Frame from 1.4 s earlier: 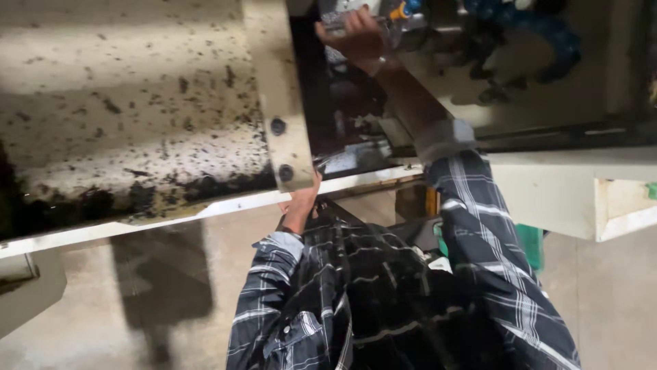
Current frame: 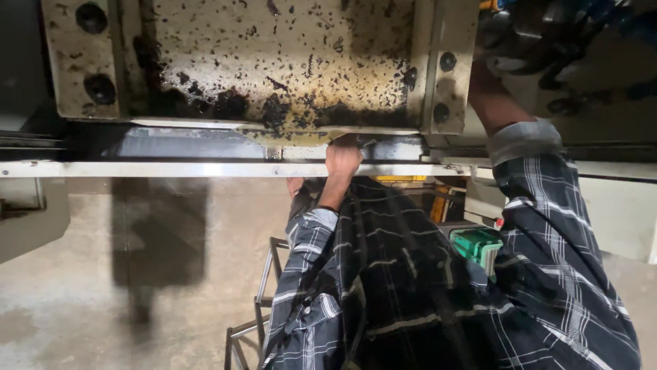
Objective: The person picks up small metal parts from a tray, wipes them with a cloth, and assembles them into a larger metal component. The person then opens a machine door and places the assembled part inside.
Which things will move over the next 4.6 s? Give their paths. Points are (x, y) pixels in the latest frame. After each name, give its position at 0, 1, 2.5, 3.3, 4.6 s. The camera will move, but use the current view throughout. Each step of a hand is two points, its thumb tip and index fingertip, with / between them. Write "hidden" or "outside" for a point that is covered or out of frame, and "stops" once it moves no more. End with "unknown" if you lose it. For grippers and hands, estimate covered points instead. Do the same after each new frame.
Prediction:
shiny metal rod: hidden (359, 121) (488, 156) (402, 135) (321, 192)
left sliding machine door with windows: hidden outside outside (52, 44) (332, 275)
right sliding machine door with windows: hidden (607, 137) (523, 132) (480, 104) outside
left hand: (354, 146)/(353, 140) (351, 118)/(352, 113) outside (173, 56)/(195, 48) (319, 198)/(321, 190)
right hand: (422, 22)/outside (360, 127)/(368, 99) (518, 152)/(514, 139) (395, 127)/(383, 121) (325, 185)/(318, 177)

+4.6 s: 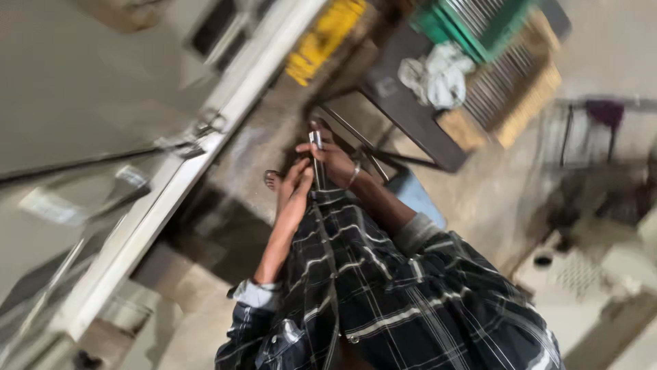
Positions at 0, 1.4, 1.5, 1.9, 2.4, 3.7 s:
shiny metal rod: (317, 154) (418, 179) (419, 177) (444, 164) (456, 172) (452, 173)
small shiny metal part: hidden hidden (350, 126) (414, 163) (426, 174) (428, 170)
left hand: (305, 168)/(305, 158) (366, 115)/(355, 108) (359, 116)/(354, 112) (422, 147)/(418, 155) (443, 153)/(438, 157) (447, 152)/(443, 150)
right hand: (313, 146)/(304, 146) (416, 181)/(411, 185) (416, 177)/(411, 182) (438, 168)/(435, 166) (446, 175)/(446, 169) (444, 173)/(441, 174)

